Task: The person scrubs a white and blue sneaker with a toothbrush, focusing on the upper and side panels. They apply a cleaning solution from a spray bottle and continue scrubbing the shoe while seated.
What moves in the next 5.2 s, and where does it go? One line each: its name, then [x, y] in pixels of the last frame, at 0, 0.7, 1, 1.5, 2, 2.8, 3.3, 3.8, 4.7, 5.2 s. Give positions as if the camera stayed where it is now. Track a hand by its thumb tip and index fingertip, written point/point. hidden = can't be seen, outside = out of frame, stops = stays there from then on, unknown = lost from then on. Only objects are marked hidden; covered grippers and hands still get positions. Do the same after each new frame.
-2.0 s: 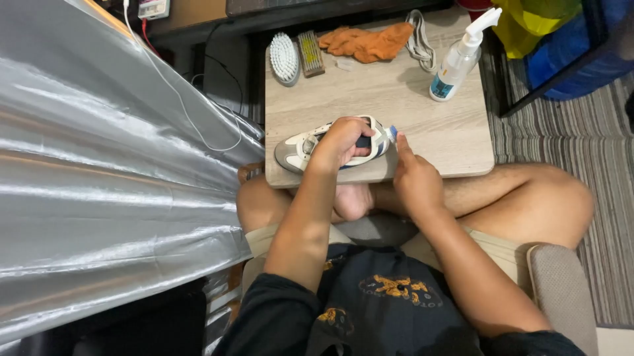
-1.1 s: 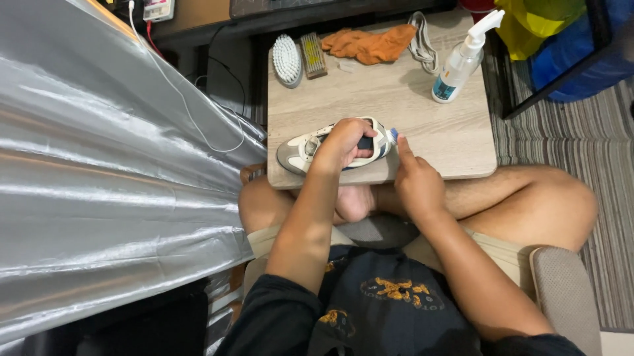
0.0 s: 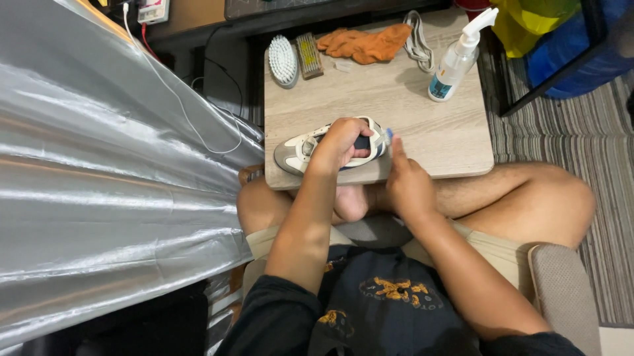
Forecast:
white and blue sneaker: [324, 146] [317, 148] [302, 158] [301, 167] [302, 172] stops
blue toothbrush: [393, 143] [428, 144] [409, 156] [364, 166] [362, 165] [361, 153] [355, 157] [357, 149] [368, 162] [361, 159]
left hand: [374, 132]/[372, 127] [361, 130]/[357, 119] [348, 143]/[345, 133] [355, 138]/[350, 142] [347, 134]/[345, 143] [348, 131]/[345, 140] [346, 132]/[342, 141] [344, 130]/[342, 140] [344, 128]/[343, 137] [342, 127]/[342, 134]
right hand: [395, 170]/[396, 138] [425, 165]/[427, 141] [411, 175]/[410, 154] [368, 175]/[364, 156] [365, 176]/[361, 159] [362, 166]/[360, 147] [354, 173]/[351, 155] [358, 164]/[355, 144] [365, 175]/[371, 160] [366, 181]/[361, 161]

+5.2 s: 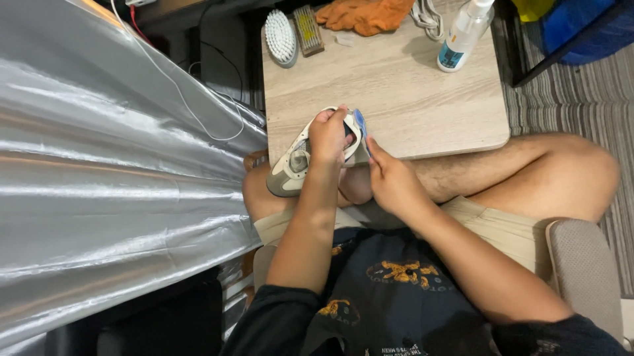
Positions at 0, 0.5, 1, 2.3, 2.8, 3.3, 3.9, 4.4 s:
blue toothbrush: [367, 138] [365, 142] [368, 144] [365, 120] [365, 120] [373, 121] [363, 116] [371, 116]
right hand: [372, 161]/[366, 141] [370, 164]/[364, 142] [374, 167]/[366, 145] [371, 126]/[360, 114] [376, 129]/[365, 119] [383, 130]/[370, 120] [373, 123]/[361, 115] [382, 128]/[366, 123]

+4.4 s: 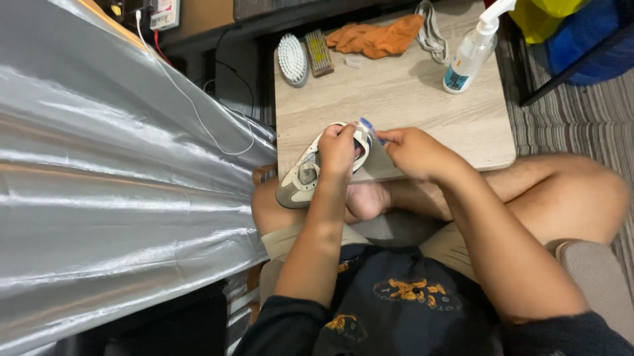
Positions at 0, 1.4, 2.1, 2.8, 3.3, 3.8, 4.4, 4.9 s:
blue toothbrush: [377, 135] [369, 144] [375, 164] [377, 162] [374, 163] [373, 165] [375, 167] [377, 159]
right hand: [388, 147]/[373, 141] [377, 176]/[372, 149] [386, 200]/[377, 172] [386, 190]/[377, 164] [380, 195]/[374, 170] [377, 190]/[370, 166] [378, 195]/[371, 169] [380, 187]/[373, 161]

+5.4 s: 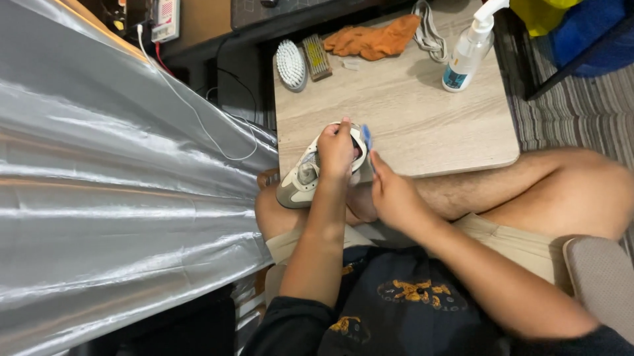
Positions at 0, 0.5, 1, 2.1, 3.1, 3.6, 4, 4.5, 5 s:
blue toothbrush: [371, 150] [363, 151] [370, 151] [372, 157] [374, 164] [374, 161] [370, 146] [372, 139] [367, 138]
right hand: [376, 179]/[370, 154] [366, 178]/[359, 153] [373, 174]/[367, 149] [375, 175]/[368, 153] [380, 183]/[372, 159] [379, 185]/[372, 160] [376, 165]/[369, 143] [376, 155]/[371, 135] [371, 155]/[365, 133]

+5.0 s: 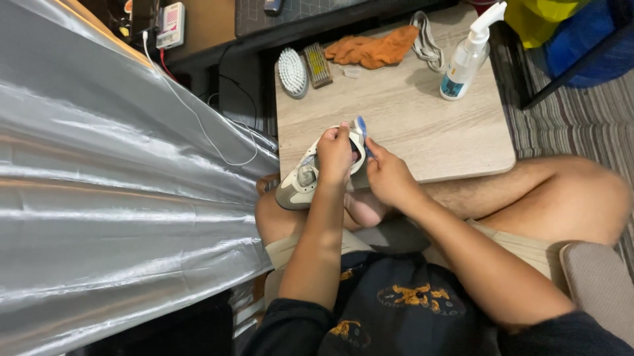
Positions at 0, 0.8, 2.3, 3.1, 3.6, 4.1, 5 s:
blue toothbrush: [367, 142] [371, 167] [368, 141] [371, 167] [376, 162] [373, 145] [381, 160]
right hand: [370, 159]/[364, 138] [376, 185]/[369, 161] [373, 160]/[367, 139] [377, 188]/[369, 164] [379, 182]/[373, 158] [377, 159]/[372, 140] [390, 178]/[381, 160]

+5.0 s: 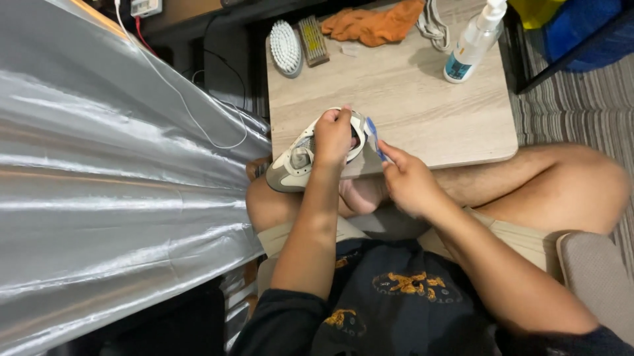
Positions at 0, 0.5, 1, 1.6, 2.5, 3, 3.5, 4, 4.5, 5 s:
blue toothbrush: [378, 146] [376, 148] [380, 140] [375, 137] [379, 133] [388, 144] [388, 147] [383, 145] [379, 139] [378, 135]
left hand: [347, 110]/[352, 118] [348, 109]/[353, 118] [348, 109]/[352, 120] [347, 109]/[350, 118] [362, 117]/[357, 123] stops
right hand: [388, 165]/[378, 146] [388, 172]/[375, 151] [391, 158]/[379, 137] [379, 157]/[372, 134] [388, 149]/[376, 133] [399, 160]/[389, 142] [400, 166]/[389, 147] [391, 162]/[382, 142] [386, 152]/[380, 135] [385, 148]/[378, 133]

